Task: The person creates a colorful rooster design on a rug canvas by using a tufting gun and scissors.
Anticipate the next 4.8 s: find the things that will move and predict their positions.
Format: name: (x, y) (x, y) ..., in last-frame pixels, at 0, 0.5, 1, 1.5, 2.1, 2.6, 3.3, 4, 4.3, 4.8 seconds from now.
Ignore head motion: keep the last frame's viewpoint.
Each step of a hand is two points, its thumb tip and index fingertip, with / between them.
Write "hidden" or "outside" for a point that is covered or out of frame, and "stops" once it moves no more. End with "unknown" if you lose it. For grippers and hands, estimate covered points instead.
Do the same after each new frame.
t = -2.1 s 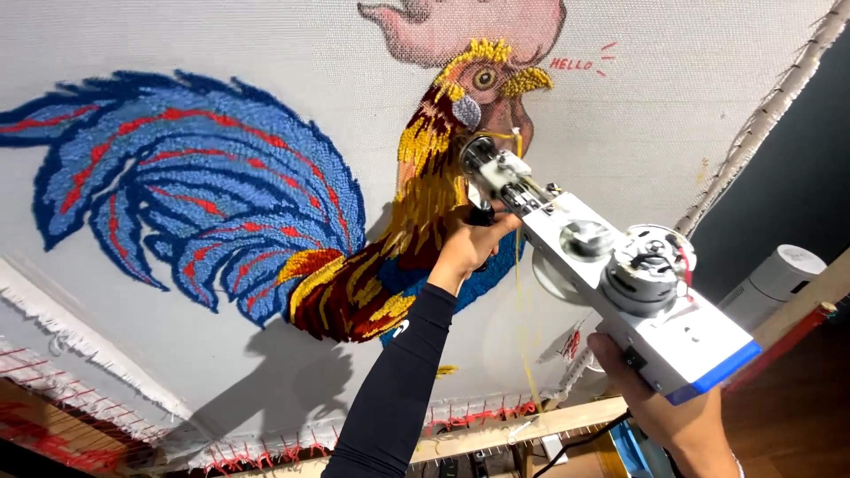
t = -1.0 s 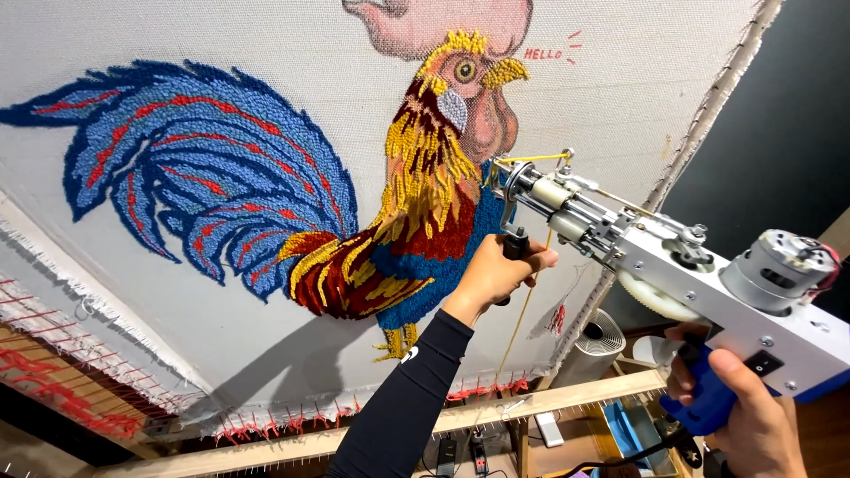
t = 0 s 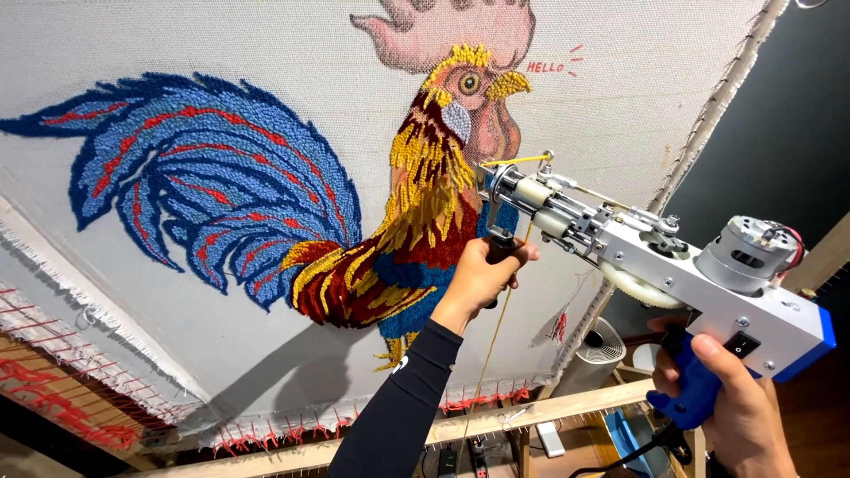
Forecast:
white and blue tufting gun: (667, 271) (656, 264) (654, 263) (666, 283) (680, 290) (677, 287) (664, 276) (656, 274) (653, 272) (622, 269)
left hand: (529, 250)/(532, 252) (525, 249)/(522, 256) (530, 246)/(524, 247) (547, 261)/(540, 257) (560, 262)/(554, 263) (559, 263)/(552, 271) (543, 250)/(538, 260) (537, 255)/(527, 264) (540, 256)/(526, 266) (528, 227)/(525, 232)
right hand: (698, 340)/(661, 328) (682, 331)/(649, 321) (685, 328)/(650, 322) (708, 353)/(678, 339) (726, 358)/(689, 345) (721, 357)/(692, 340) (700, 343)/(666, 334) (690, 339)/(665, 332) (686, 337)/(665, 329) (622, 324)/(622, 318)

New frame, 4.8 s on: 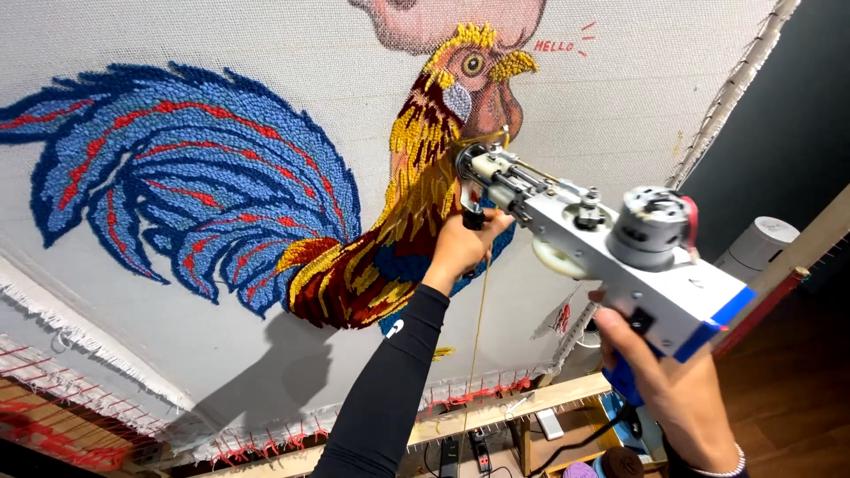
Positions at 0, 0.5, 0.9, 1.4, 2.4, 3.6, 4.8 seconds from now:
white and blue tufting gun: (604, 258) (582, 250) (579, 250) (580, 249) (596, 249) (637, 270) (646, 267)
left hand: (509, 218)/(506, 223) (496, 210)/(496, 217) (493, 207)/(494, 216) (498, 202)/(498, 214) (502, 208)/(497, 207) (525, 252)/(522, 245) (537, 254)/(528, 256)
right hand: (604, 314)/(605, 308) (572, 317)/(578, 313) (569, 315)/(579, 308) (573, 315)/(582, 307) (595, 308)/(594, 310) (676, 339)/(644, 338) (681, 327)/(644, 328)

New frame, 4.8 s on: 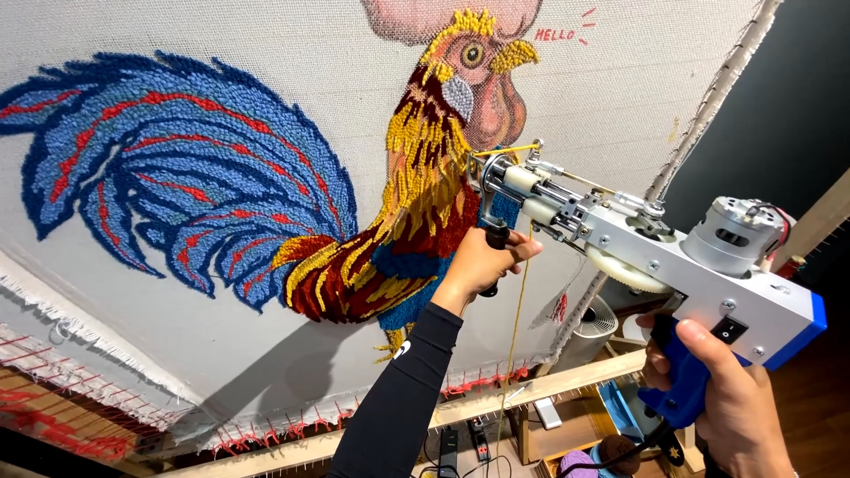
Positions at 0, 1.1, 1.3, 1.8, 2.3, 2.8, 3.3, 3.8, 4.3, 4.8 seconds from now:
white and blue tufting gun: (648, 260) (582, 240) (588, 237) (589, 234) (603, 236) (675, 246) (696, 254) (692, 243) (688, 240) (682, 244)
left hand: (538, 247)/(529, 250) (506, 202)/(503, 215) (506, 200)/(505, 202) (502, 197)/(503, 200) (510, 201)/(506, 202) (530, 230)/(547, 230) (553, 241)/(558, 238) (441, 157)/(430, 148) (468, 177)/(456, 177) (408, 99)/(394, 134)
right hand: (684, 321)/(646, 322) (583, 313)/(591, 280) (585, 305)/(597, 287) (582, 299)/(593, 291) (596, 304)/(599, 296) (721, 322)/(682, 305) (753, 333)/(692, 321) (743, 322)/(689, 309) (739, 322)/(686, 312) (729, 322)/(676, 313)

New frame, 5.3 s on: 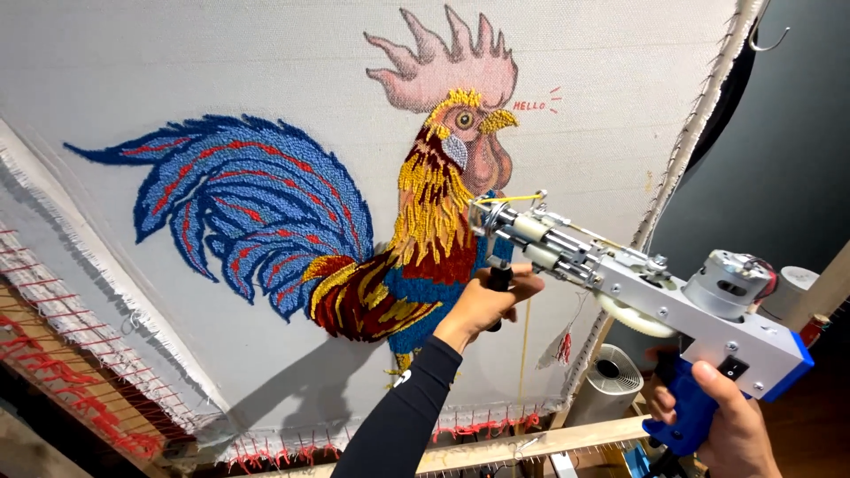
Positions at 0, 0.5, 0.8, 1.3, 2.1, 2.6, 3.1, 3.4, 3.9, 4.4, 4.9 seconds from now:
white and blue tufting gun: (653, 300) (653, 297) (657, 296) (656, 295) (663, 309) (656, 315) (607, 318) (595, 322) stops
left hand: (536, 289)/(537, 271) (531, 287)/(527, 292) (537, 291)/(530, 294) (531, 287)/(532, 296) (534, 314)/(545, 317) (536, 321)/(533, 326) (512, 303)/(516, 299) (513, 306)/(510, 312) (508, 295)/(509, 294) stops
right hand: (703, 365)/(662, 351) (704, 364)/(668, 337) (711, 368)/(677, 335) (707, 364)/(651, 355) (721, 378)/(670, 367) (709, 380)/(659, 372) (648, 377)/(612, 374) (627, 377)/(610, 372) (626, 373)/(610, 364) (621, 368)/(609, 355) (629, 375)/(613, 368)

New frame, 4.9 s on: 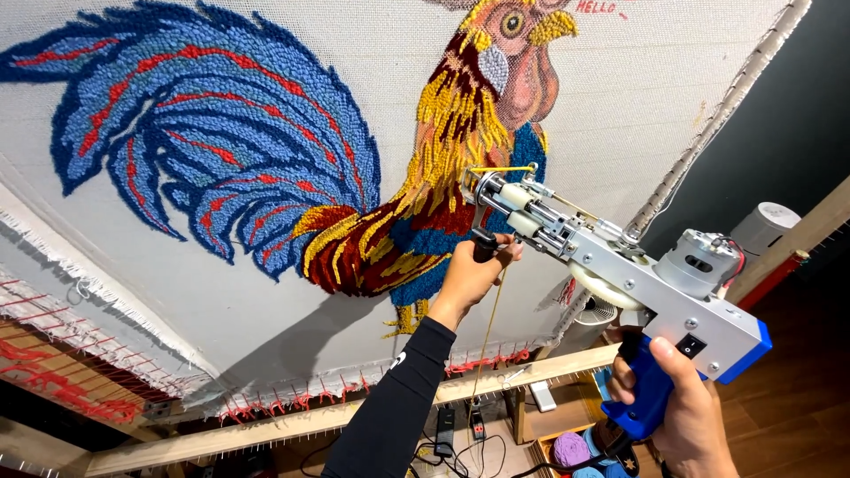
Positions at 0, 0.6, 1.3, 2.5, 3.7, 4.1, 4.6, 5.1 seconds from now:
white and blue tufting gun: (619, 276) (615, 279) (613, 275) (568, 273) (570, 270) (566, 269) (570, 266) (585, 260)
left hand: (518, 247)/(515, 245) (516, 253)/(513, 250) (513, 248)/(515, 245) (489, 227)/(487, 223) (475, 234)/(496, 218) (493, 213)/(491, 226) (493, 202)/(490, 218) (498, 205)/(499, 210)
right hand: (658, 345)/(634, 333) (652, 343)/(629, 335) (645, 337)/(627, 321) (552, 324)/(544, 329) (559, 323)/(546, 329) (550, 329)/(551, 335) (548, 331)/(556, 348) (572, 319)/(570, 323)

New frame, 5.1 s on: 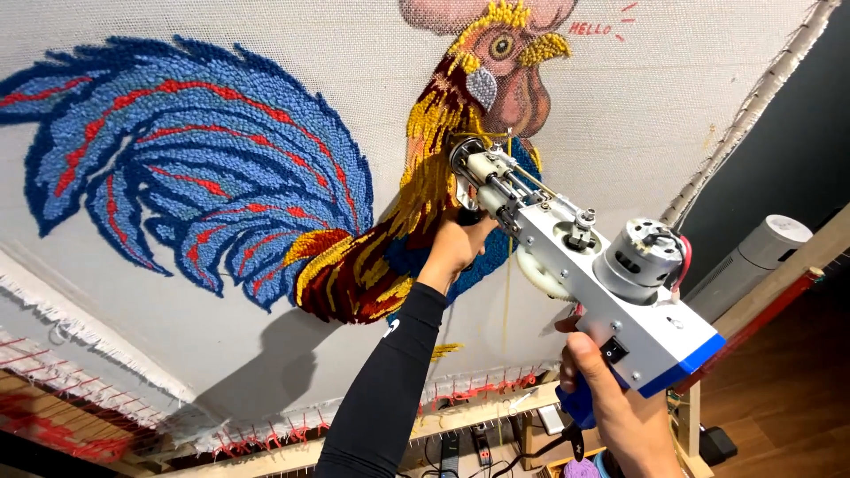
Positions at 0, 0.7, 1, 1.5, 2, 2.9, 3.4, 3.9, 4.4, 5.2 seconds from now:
white and blue tufting gun: (584, 272) (623, 261) (659, 268) (668, 270) (675, 287) (640, 292) (637, 293) (636, 291) (633, 286) (580, 268)
left hand: (495, 218)/(497, 223) (514, 237)/(515, 225) (537, 239)/(531, 238) (539, 235)/(536, 235) (427, 186)/(454, 193) (528, 278)/(528, 263) (524, 280)/(523, 278) (519, 271)/(523, 274) (519, 277)/(515, 282) (497, 239)/(493, 245)
right hand: (574, 335)/(572, 339) (660, 336)/(632, 330) (709, 348)/(645, 327) (714, 357)/(661, 329) (731, 375)/(657, 349) (693, 365)/(648, 347) (687, 362)/(647, 345) (687, 363)/(641, 347) (686, 357)/(645, 336) (598, 331)/(591, 332)

